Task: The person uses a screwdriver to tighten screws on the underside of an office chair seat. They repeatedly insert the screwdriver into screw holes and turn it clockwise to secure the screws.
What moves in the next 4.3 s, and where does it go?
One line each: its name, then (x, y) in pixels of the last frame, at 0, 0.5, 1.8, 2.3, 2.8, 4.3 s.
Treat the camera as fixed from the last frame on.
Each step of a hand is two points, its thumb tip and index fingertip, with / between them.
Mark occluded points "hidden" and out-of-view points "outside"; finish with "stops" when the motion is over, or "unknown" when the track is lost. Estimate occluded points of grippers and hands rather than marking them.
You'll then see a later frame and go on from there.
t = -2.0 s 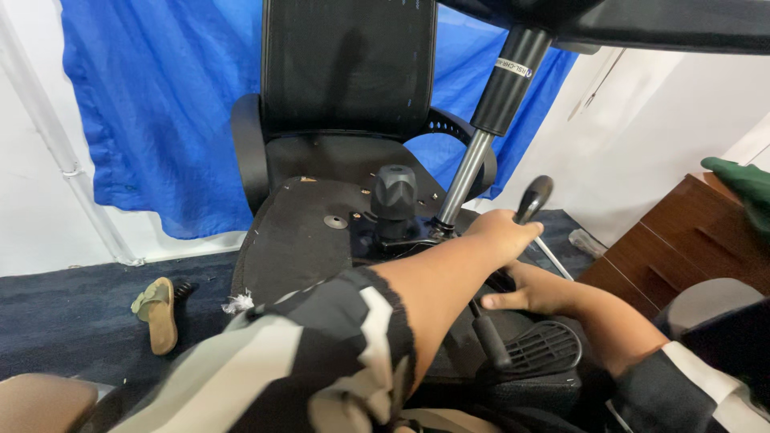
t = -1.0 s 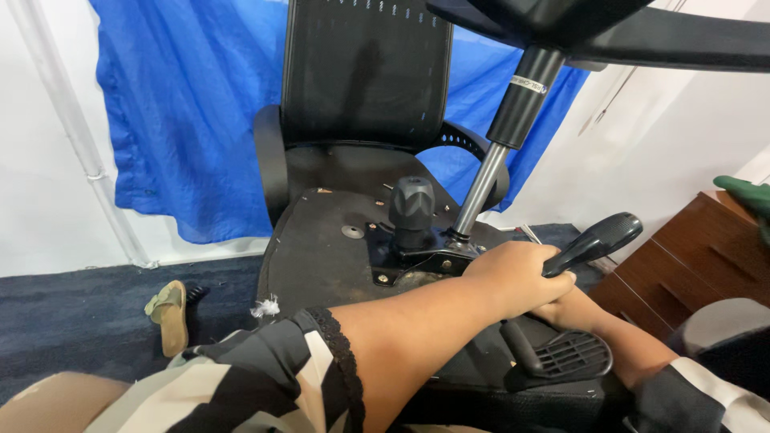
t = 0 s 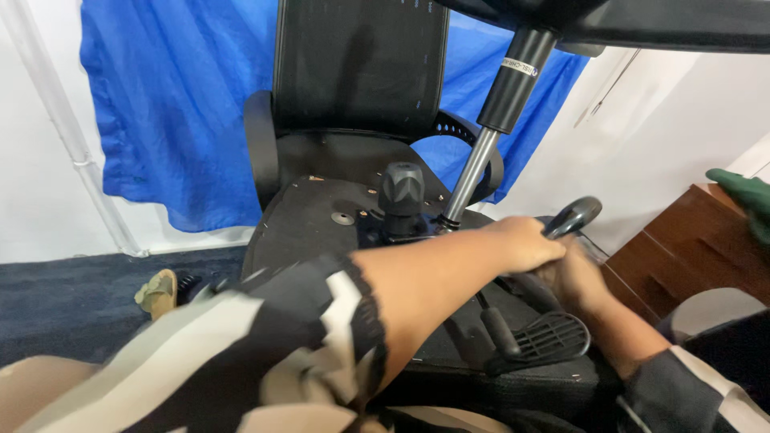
black-handled screwdriver: (556, 229) (589, 238) (581, 250) (576, 248) (576, 248) (572, 261)
left hand: (563, 253)/(546, 254) (531, 298)/(502, 268) (509, 305)/(498, 272) (507, 303)/(490, 273) (493, 298)/(487, 269) (486, 272)/(482, 262)
right hand: (555, 238)/(532, 235) (629, 206)/(598, 219) (621, 219)/(596, 233) (619, 219)/(592, 234) (620, 221)/(594, 236) (604, 233)/(586, 250)

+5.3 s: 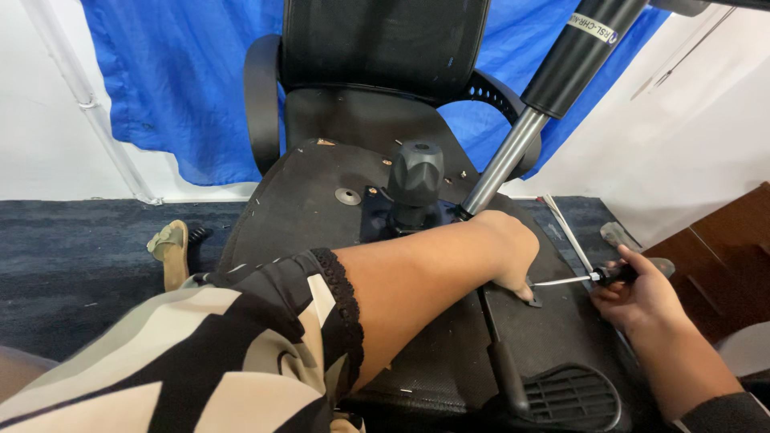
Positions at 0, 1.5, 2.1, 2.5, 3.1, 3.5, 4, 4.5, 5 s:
black-handled screwdriver: (608, 275) (615, 265) (626, 263) (637, 260) (645, 264) (654, 296) (660, 327) (655, 329) (693, 318)
left hand: (517, 297)/(504, 268) (501, 286)/(511, 270) (496, 274)/(508, 269) (495, 275)/(503, 270) (503, 286)/(508, 268) (505, 288)/(510, 267) (494, 285)/(507, 279) (508, 294)/(514, 290) (504, 278)/(534, 300)
right hand: (622, 249)/(627, 265) (630, 234)/(626, 248) (642, 231)/(649, 240) (656, 226)/(666, 237) (672, 227)/(691, 217) (751, 266)/(740, 266) outside/(762, 332) outside/(747, 335) outside

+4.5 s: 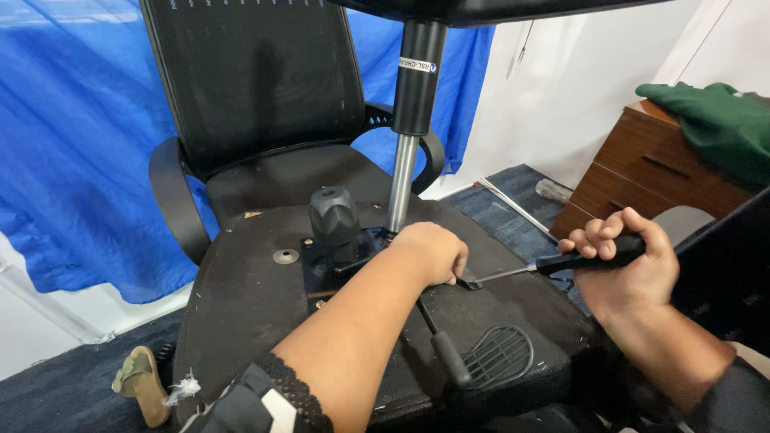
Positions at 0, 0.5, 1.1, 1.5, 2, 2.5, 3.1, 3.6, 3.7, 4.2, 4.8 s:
black-handled screwdriver: (561, 262) (592, 240) (584, 240) (581, 238) (580, 242) (535, 233) (442, 224) (435, 216) (424, 196) (311, 187) (327, 203)
left hand: (448, 282)/(452, 276) (441, 269)/(472, 277) (462, 283)/(468, 283) (497, 284)/(474, 275) (472, 265)/(464, 259) (390, 263)/(408, 240) (371, 304)/(383, 302) (364, 304)/(381, 295) (358, 308)/(370, 291) (305, 317)/(311, 300) (299, 303)/(292, 296)
right hand: (633, 214)/(617, 239) (694, 185)/(664, 211) (657, 174)/(636, 201) (650, 175)/(634, 201) (648, 178)/(637, 204) (573, 214)/(592, 183) (469, 201)/(499, 137) (458, 186)/(490, 132) (452, 163)/(483, 114) (300, 135)/(314, 95) (330, 161)/(357, 127)

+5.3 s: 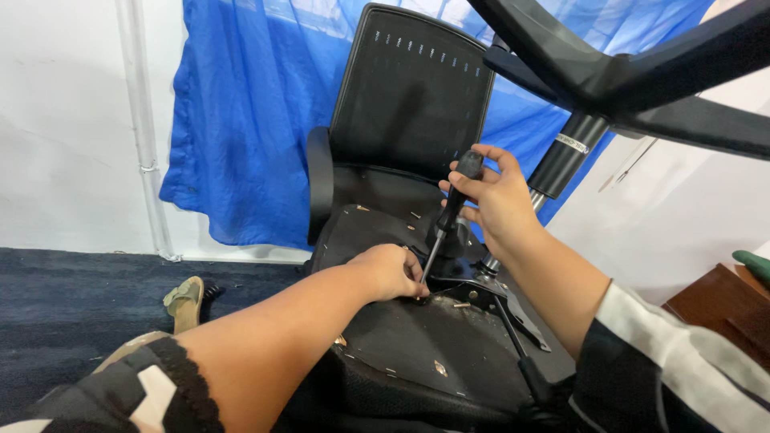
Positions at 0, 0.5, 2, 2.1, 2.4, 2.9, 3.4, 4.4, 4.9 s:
black-handled screwdriver: (451, 212) (459, 208) (461, 223) (461, 222) (461, 225) (465, 229) (467, 229) (462, 221) (462, 220)
left hand: (427, 299)/(415, 291) (422, 296)/(418, 286) outside outside outside outside (546, 283)/(575, 314) (424, 291)/(421, 279) (429, 294)/(424, 283)
right hand: (456, 175)/(474, 150) (450, 202)/(496, 153) (453, 215)/(506, 171) (453, 215)/(506, 172) (453, 217)/(503, 172) (458, 224)/(506, 179) (466, 216)/(513, 184) (463, 210)/(508, 168) (462, 210)/(508, 166)

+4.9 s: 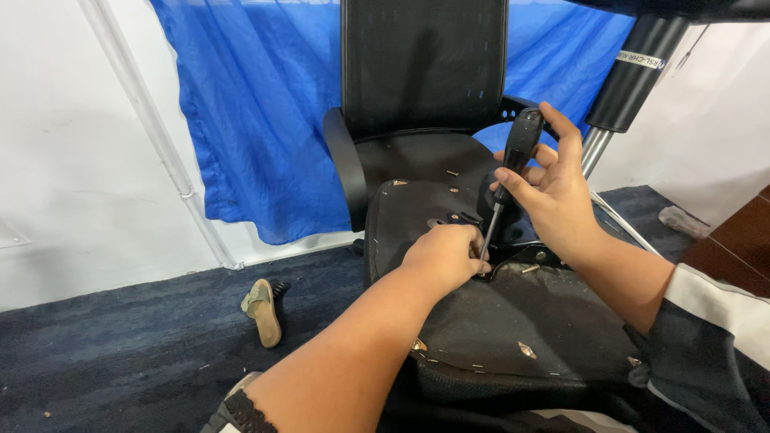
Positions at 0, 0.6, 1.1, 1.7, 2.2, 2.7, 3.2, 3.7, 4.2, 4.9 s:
right hand: (503, 174)/(545, 107) (503, 175)/(549, 103) (504, 181)/(551, 104) (502, 180)/(551, 106) (505, 178)/(552, 109) (491, 194)/(528, 128) (496, 190)/(513, 135) (500, 189)/(540, 128) (509, 171)/(547, 107) (502, 186)/(550, 102)

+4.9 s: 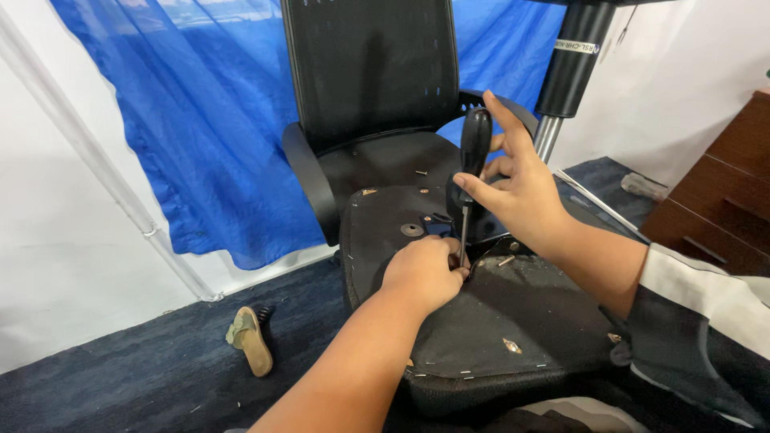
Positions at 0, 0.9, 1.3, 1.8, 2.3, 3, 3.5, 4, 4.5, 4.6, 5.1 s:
left hand: (463, 275)/(461, 268) (456, 202)/(457, 196) (456, 192)/(465, 187) (457, 197)/(465, 196) (472, 214)/(472, 200) (459, 274)/(466, 258) (470, 271)/(462, 256) (475, 270)/(467, 266) (470, 271)/(459, 265) (467, 270)/(458, 262) (466, 276)/(466, 269)
right hand: (460, 185)/(492, 98) (476, 185)/(494, 101) (456, 187)/(480, 107) (463, 181)/(450, 156) (460, 185)/(451, 162) (475, 169)/(470, 153) stops

